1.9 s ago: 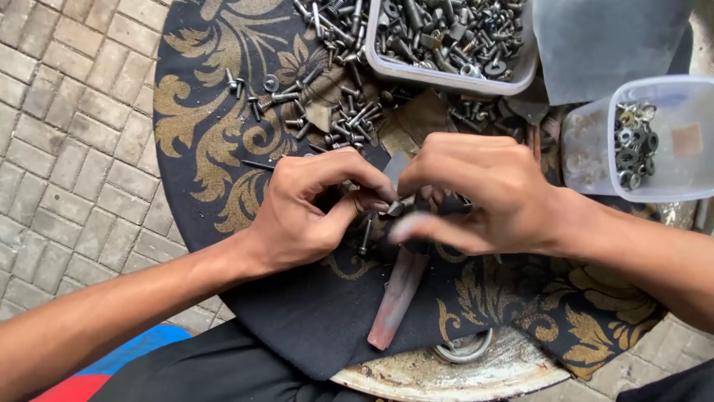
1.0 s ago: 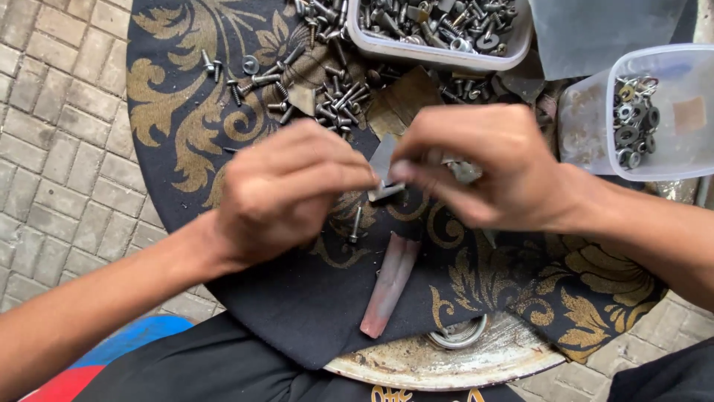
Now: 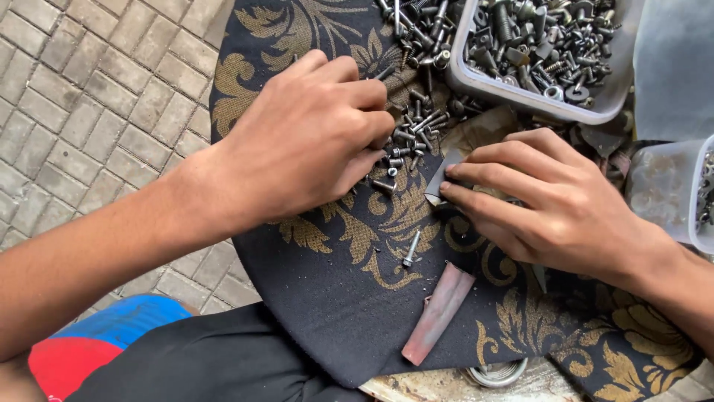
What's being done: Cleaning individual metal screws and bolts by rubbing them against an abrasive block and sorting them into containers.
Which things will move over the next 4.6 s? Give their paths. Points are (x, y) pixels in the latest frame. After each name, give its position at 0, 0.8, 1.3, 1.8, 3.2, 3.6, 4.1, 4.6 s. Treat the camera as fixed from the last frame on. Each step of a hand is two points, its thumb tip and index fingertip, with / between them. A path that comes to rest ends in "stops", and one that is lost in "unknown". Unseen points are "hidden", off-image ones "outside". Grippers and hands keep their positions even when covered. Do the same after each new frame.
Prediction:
small folded gray sandpaper piece: (444, 179) (523, 152) (500, 171) (476, 191) (465, 201) (451, 217) (444, 216) (441, 212)
small metal socket-head bolt: hidden (464, 183) (448, 224) (442, 219) (441, 227) (439, 211) (432, 207) (431, 200)
left hand: (378, 149)/(361, 145) (434, 174)/(460, 177) (431, 212)/(446, 221) (438, 220)/(434, 216) (435, 225)/(434, 222) (432, 216)/(430, 208) (427, 209)/(427, 204) (425, 206)/(427, 198)
right hand: (468, 205)/(444, 190) (519, 160)/(537, 141) (487, 226)/(482, 215) (498, 267)/(453, 225) (498, 240)/(451, 226) (469, 217)/(459, 214) (467, 229)/(443, 212) (460, 221)/(440, 207)

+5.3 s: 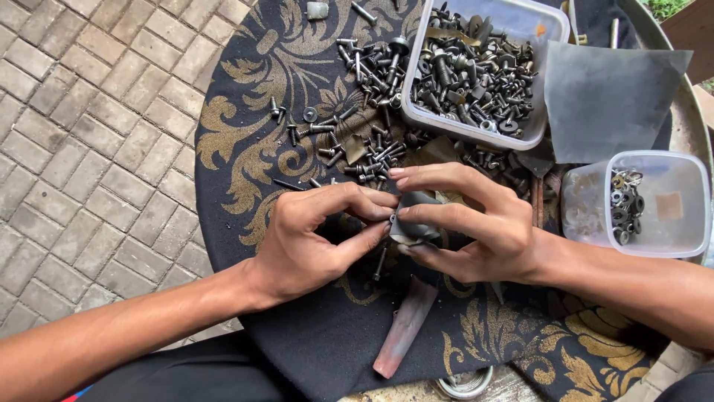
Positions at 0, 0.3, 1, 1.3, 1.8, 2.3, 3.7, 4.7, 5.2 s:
small folded gray sandpaper piece: (413, 219) (406, 204) (400, 194) (405, 207) (402, 199) (393, 208) (391, 225) (391, 215) (389, 215)
small metal socket-head bolt: (392, 218) (385, 204) (390, 213) (392, 215) (397, 217) (394, 223) (390, 229) (386, 224) (386, 220)
left hand: (389, 225)/(378, 224) (387, 219)/(382, 208) (389, 217)/(383, 215) (391, 223)/(385, 216) (392, 226)/(391, 215) (391, 228)/(386, 221) (386, 227)/(383, 226) (387, 222)/(380, 217) (387, 227)/(380, 220)
right hand: (405, 242)/(402, 213) (413, 224)/(407, 211) (415, 209)/(409, 201) (413, 222)/(405, 207) (415, 221)/(409, 214) (412, 232)/(401, 221) (423, 263)/(398, 238) (418, 260)/(393, 234) (424, 269)/(393, 238)

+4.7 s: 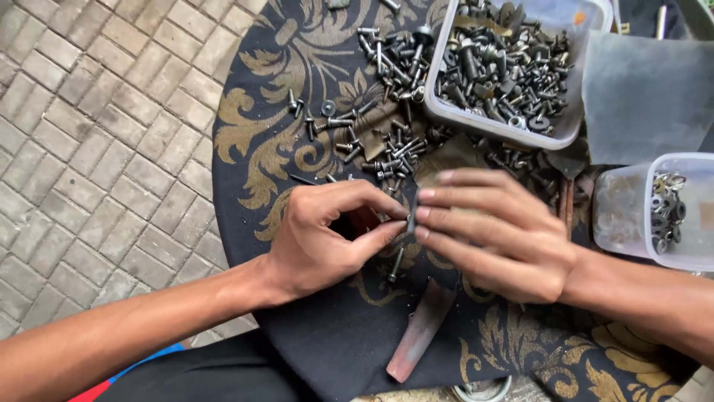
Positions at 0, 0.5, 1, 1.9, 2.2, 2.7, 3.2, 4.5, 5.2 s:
small folded gray sandpaper piece: (413, 214) (410, 215) (410, 205) (423, 196) (413, 210) (415, 211) (414, 216) (414, 194) (415, 197)
small metal socket-head bolt: (406, 223) (406, 220) (406, 222) (403, 216) (404, 220) (405, 224) (405, 222) (417, 207) (416, 205)
left hand: (407, 221)/(400, 216) (406, 226)/(400, 219) (407, 225)/(400, 218) (394, 216)/(397, 214) (391, 216)/(399, 219) (401, 224)/(398, 221) (402, 222)/(400, 219) (410, 210)/(409, 203) (411, 213)/(407, 208)
right hand: (439, 262)/(414, 234) (445, 272)/(414, 238) (439, 254)/(413, 228) (445, 241)/(423, 220) (432, 255)/(415, 235) (437, 262)/(415, 233) (437, 272)/(414, 243) (434, 218)/(423, 206) (427, 211)/(419, 203)

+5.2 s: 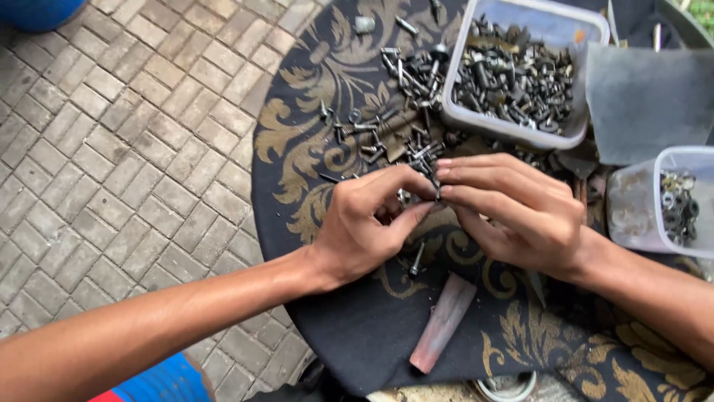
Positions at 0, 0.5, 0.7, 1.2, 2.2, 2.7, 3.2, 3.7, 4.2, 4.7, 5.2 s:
small folded gray sandpaper piece: (437, 184) (435, 185) (452, 193) (441, 196) (449, 200) (443, 199) (441, 207) (444, 204) (438, 213) (427, 198) (437, 207)
small metal socket-head bolt: (437, 195) (432, 199) (432, 201) (432, 197) (438, 206) (435, 209) (434, 212) (436, 214) (432, 217) (421, 206) (432, 213)
left hand: (433, 204)/(429, 198) (424, 206)/(428, 198) (430, 209)/(427, 197) (427, 203)/(425, 193) (435, 211)/(434, 203) (430, 210)/(427, 210) (432, 214)/(429, 211) (433, 214)/(430, 212) (431, 219)/(429, 216) (420, 209)/(415, 207) (431, 215)/(426, 212)
right hand: (448, 197)/(441, 189) (454, 205)/(443, 185) (461, 192)/(447, 181) (455, 214)/(444, 197) (458, 220)/(456, 194) (459, 225)/(445, 203) (452, 235)/(440, 215) (463, 227)/(443, 210) (473, 252)/(441, 226) (449, 232)/(428, 208) (459, 234)/(440, 216)

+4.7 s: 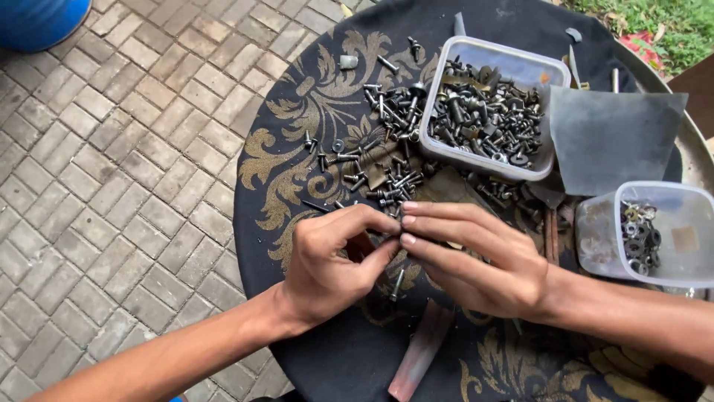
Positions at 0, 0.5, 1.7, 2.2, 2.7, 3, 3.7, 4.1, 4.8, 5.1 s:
small folded gray sandpaper piece: (403, 229) (413, 237) (417, 246) stops
small metal socket-head bolt: (399, 234) (409, 242) (412, 248) stops
left hand: (399, 237)/(393, 236) (409, 243)/(404, 240) stops
right hand: (424, 262)/(404, 238) (434, 263)/(415, 246) (440, 278)/(420, 260) (450, 277)/(424, 255) (451, 273)/(423, 253) (449, 271)/(424, 253) (441, 273)/(421, 259) (440, 270)/(420, 256) (443, 273)/(422, 255) (447, 276)/(421, 255)

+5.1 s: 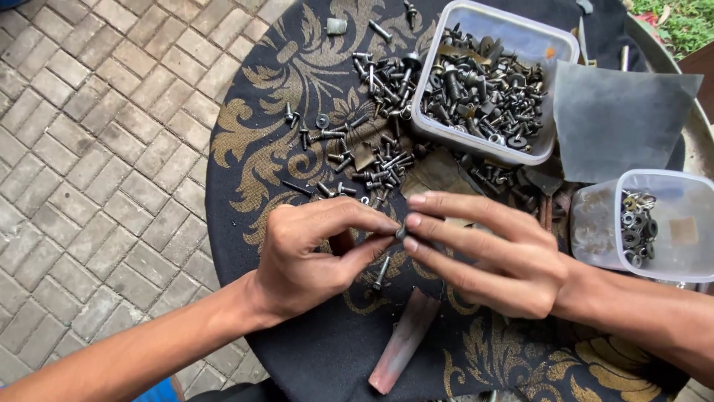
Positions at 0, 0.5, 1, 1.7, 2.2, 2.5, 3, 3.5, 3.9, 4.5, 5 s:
right hand: (435, 268)/(408, 243) (427, 268)/(406, 252) (432, 268)/(411, 248) (431, 262)/(413, 244) (422, 263)/(407, 249) (420, 274)/(403, 258) (421, 273)/(401, 254) (435, 266)/(407, 242) (426, 255)/(408, 238) (425, 258)/(405, 237) (420, 249)/(403, 235)

